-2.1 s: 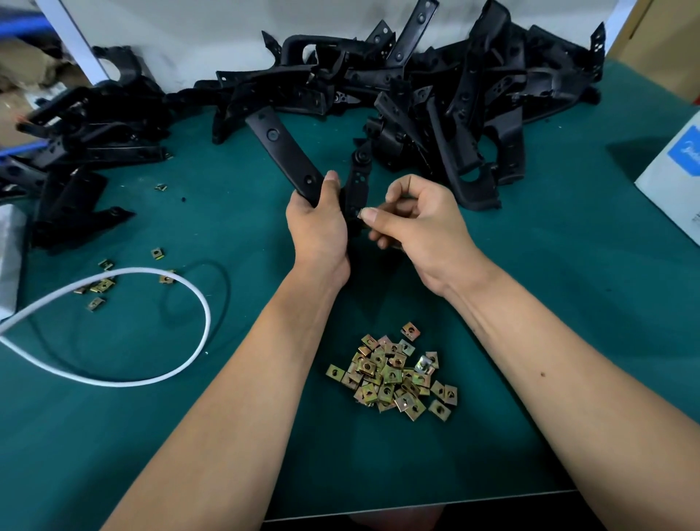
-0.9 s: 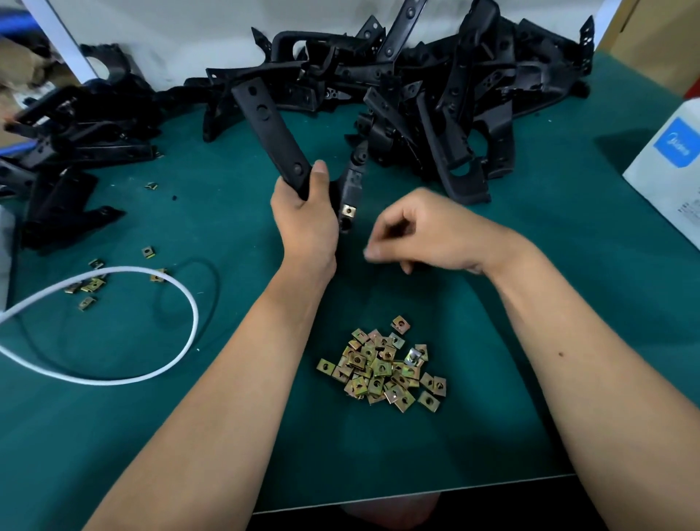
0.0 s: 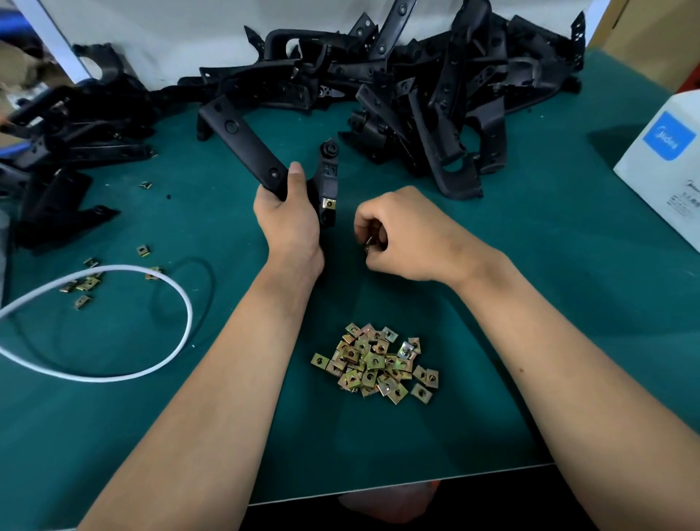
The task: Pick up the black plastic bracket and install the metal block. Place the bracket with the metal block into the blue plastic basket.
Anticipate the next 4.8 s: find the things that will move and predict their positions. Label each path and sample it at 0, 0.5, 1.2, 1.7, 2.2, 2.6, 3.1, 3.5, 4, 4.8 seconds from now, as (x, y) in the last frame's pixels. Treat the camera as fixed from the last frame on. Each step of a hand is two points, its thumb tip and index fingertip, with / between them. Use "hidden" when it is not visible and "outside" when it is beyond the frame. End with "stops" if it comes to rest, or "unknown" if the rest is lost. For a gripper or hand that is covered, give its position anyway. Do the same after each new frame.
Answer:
black plastic bracket: (279, 180) (282, 178) (293, 178) (305, 179) (309, 180) (313, 181) (310, 187) (323, 200) (317, 193) outside
brass-colored metal clip: (329, 204) (331, 204) (336, 206) (346, 211) (344, 215) (346, 220) (326, 230) (316, 238) (311, 233) outside
brass-colored metal clip: (370, 240) (361, 200) (359, 181) (366, 178) (363, 184) (360, 188) (350, 206) (348, 229) (344, 223) outside
left hand: (296, 168)/(296, 187) (303, 169)/(305, 181) (313, 170)/(315, 180) (327, 169)/(330, 183) (331, 172)/(333, 183) (337, 175)/(334, 184) (331, 191)/(324, 197) (333, 203)/(329, 201) (325, 200)/(324, 200) outside
right hand: (372, 252)/(361, 247) (366, 204)/(366, 192) (365, 196)/(363, 179) (369, 186)/(375, 181) (363, 194)/(374, 187) (363, 194)/(383, 185) (356, 231)/(350, 183) (344, 241)/(342, 213) (344, 232)/(339, 210) outside

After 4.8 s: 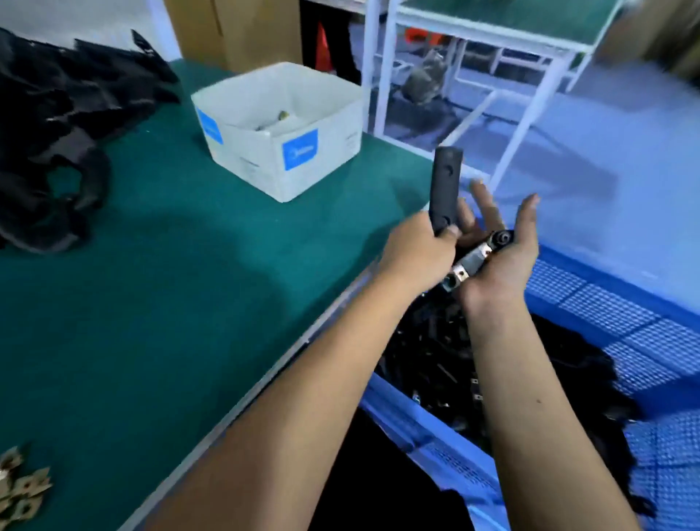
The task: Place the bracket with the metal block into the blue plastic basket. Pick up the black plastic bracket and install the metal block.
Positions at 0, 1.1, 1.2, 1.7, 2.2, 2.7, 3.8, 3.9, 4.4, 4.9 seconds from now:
black plastic bracket: (16, 224) (16, 224) (16, 224) (7, 231) outside outside outside outside outside outside
left hand: (452, 227)/(441, 240) (283, 152)/(298, 150) (170, 164)/(185, 160) outside outside outside outside outside outside outside
right hand: (521, 196)/(465, 189) (294, 191)/(291, 196) (197, 208)/(198, 219) (10, 264)/(45, 234) outside outside outside outside outside outside

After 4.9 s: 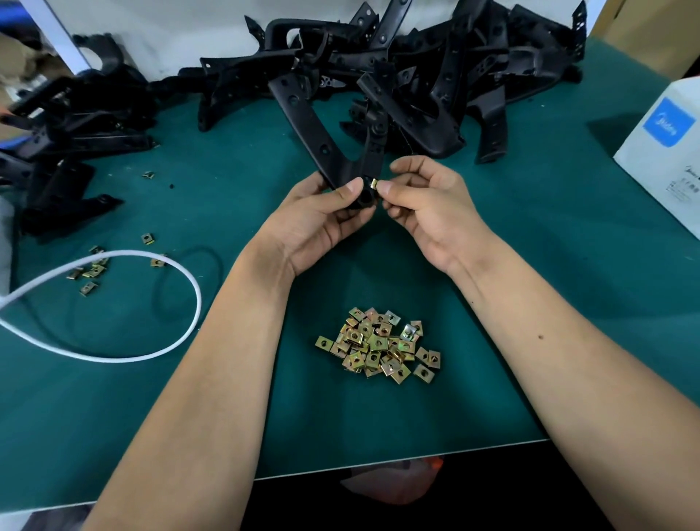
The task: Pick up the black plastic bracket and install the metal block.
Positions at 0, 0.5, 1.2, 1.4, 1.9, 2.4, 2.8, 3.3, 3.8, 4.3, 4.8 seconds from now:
black plastic bracket: (331, 162) (320, 161) (258, 156) (269, 161) (278, 166) (285, 167) (321, 170) stops
brass-colored metal clip: (374, 184) (357, 185) (306, 168) (318, 173) (325, 178) (327, 192) (359, 204) (361, 202) (357, 202) (359, 204) (363, 204)
brass-colored metal clip: (324, 344) (324, 344) (328, 309) (348, 258) (344, 251) (362, 210) (378, 174) (378, 173) (373, 171) stops
left hand: (360, 186)/(365, 176) (350, 193)/(352, 178) (299, 173)/(284, 163) (309, 175)/(292, 155) (313, 165)/(305, 162) (317, 165)/(319, 165) (353, 174)/(353, 174) (356, 174)/(362, 176) (354, 176)/(361, 177) (355, 177)/(356, 179) (359, 177)/(369, 179)
right hand: (380, 192)/(389, 172) (362, 188)/(384, 177) (320, 315)/(326, 303) (341, 262)/(351, 255) (347, 246)/(347, 241) (348, 212)/(346, 198) (380, 164)/(378, 186) (381, 164)/(379, 186) (377, 174)/(372, 179) (382, 173)/(375, 183) (381, 168)/(373, 184)

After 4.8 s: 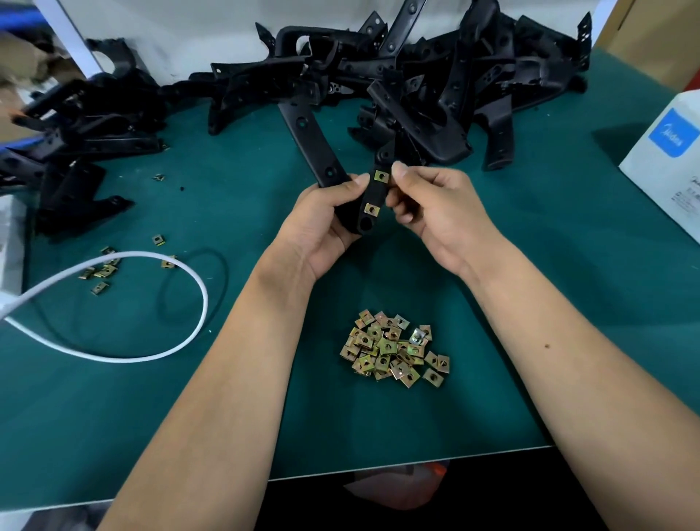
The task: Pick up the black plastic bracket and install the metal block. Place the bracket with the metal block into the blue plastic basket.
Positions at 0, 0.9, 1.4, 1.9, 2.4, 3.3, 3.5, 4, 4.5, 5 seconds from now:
black plastic bracket: (334, 178) (371, 185) (376, 185) (433, 119) outside hidden hidden hidden hidden hidden
black plastic bracket: (433, 142) (433, 142) (433, 142) (433, 142) (433, 142) (433, 142) (433, 142) (433, 142) (419, 126) (287, 172)
brass-colored metal clip: (372, 209) (356, 189) (359, 189) (413, 140) outside hidden hidden hidden hidden hidden
brass-colored metal clip: (381, 176) (386, 192) (389, 192) (452, 133) hidden hidden hidden hidden hidden hidden
left hand: (369, 182)/(379, 185) (359, 204)/(360, 183) (362, 199)/(360, 191) (423, 151)/(416, 135) outside outside (684, 208)/outside (364, 184)/(369, 175) (395, 180)/(393, 157) (315, 165)/(293, 149)
right hand: (391, 174)/(383, 189) (385, 201)/(382, 183) (390, 201)/(383, 187) (466, 121)/(438, 135) outside outside (688, 231)/(673, 234) (427, 183)/(419, 110) (392, 131)/(420, 117) (358, 322)/(369, 301)

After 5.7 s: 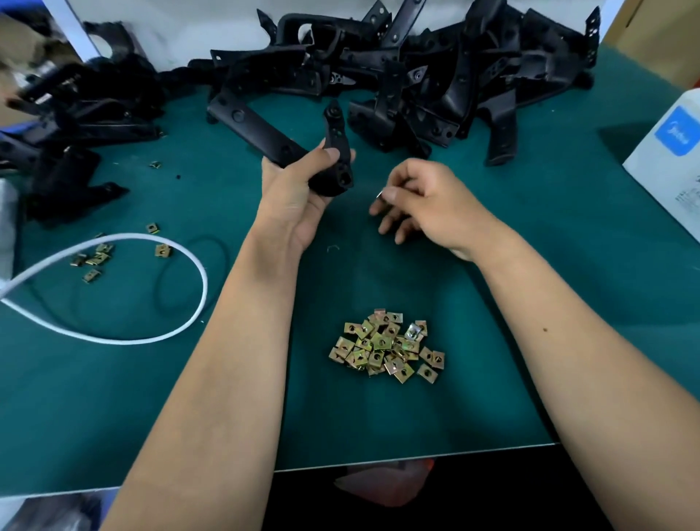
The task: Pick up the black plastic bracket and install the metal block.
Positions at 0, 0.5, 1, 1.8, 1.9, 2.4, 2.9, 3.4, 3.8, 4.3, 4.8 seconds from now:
black plastic bracket: (297, 157) (304, 161) (321, 165) (322, 163) (322, 164) (324, 164) (330, 165) (329, 167) (306, 168) (332, 170) (339, 171)
brass-colored metal clip: (381, 195) (379, 206) (378, 193) (376, 171) (376, 175) (377, 174) (380, 177) (371, 182) (349, 182) (370, 196) (375, 204)
brass-colored metal clip: hidden hidden (371, 214) (371, 214) (371, 214) (371, 214) (371, 214) (371, 214) (371, 214) (388, 164) (385, 170)
left hand: (338, 157)/(299, 145) (342, 158)/(308, 145) (355, 163)/(330, 150) (355, 161)/(334, 145) (354, 161)/(335, 145) (357, 162)/(336, 147) (365, 169)/(340, 149) (367, 178)/(340, 151) (344, 156)/(321, 153) (369, 167)/(347, 156) (377, 174)/(355, 159)
right hand: (387, 194)/(391, 197) (389, 213)/(371, 196) (392, 172)/(396, 170) (382, 171)/(380, 178) (383, 173)/(380, 184) (383, 172)/(381, 187) (385, 177)/(384, 190) (381, 175)/(378, 194) (367, 214)/(375, 210) (393, 168)/(392, 163) (390, 172)/(403, 159)

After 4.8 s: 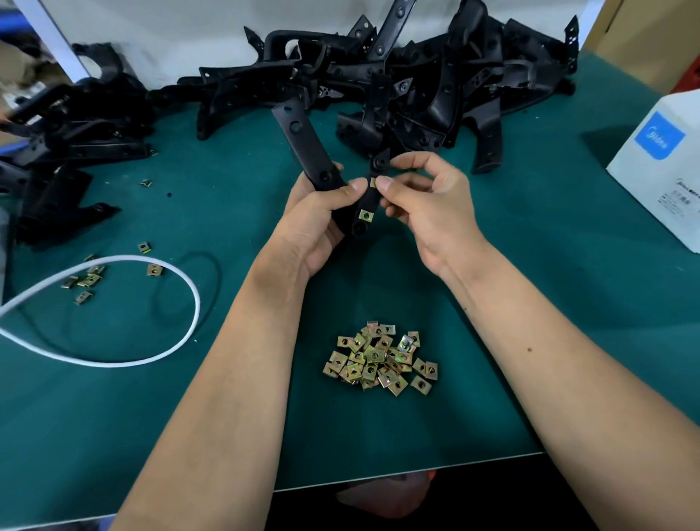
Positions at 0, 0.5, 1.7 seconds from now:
black plastic bracket: (329, 183) (334, 181) outside
left hand: (365, 187)/(343, 172) (373, 187)/(351, 172) outside
right hand: (378, 184)/(390, 171) (387, 181)/(395, 172) outside

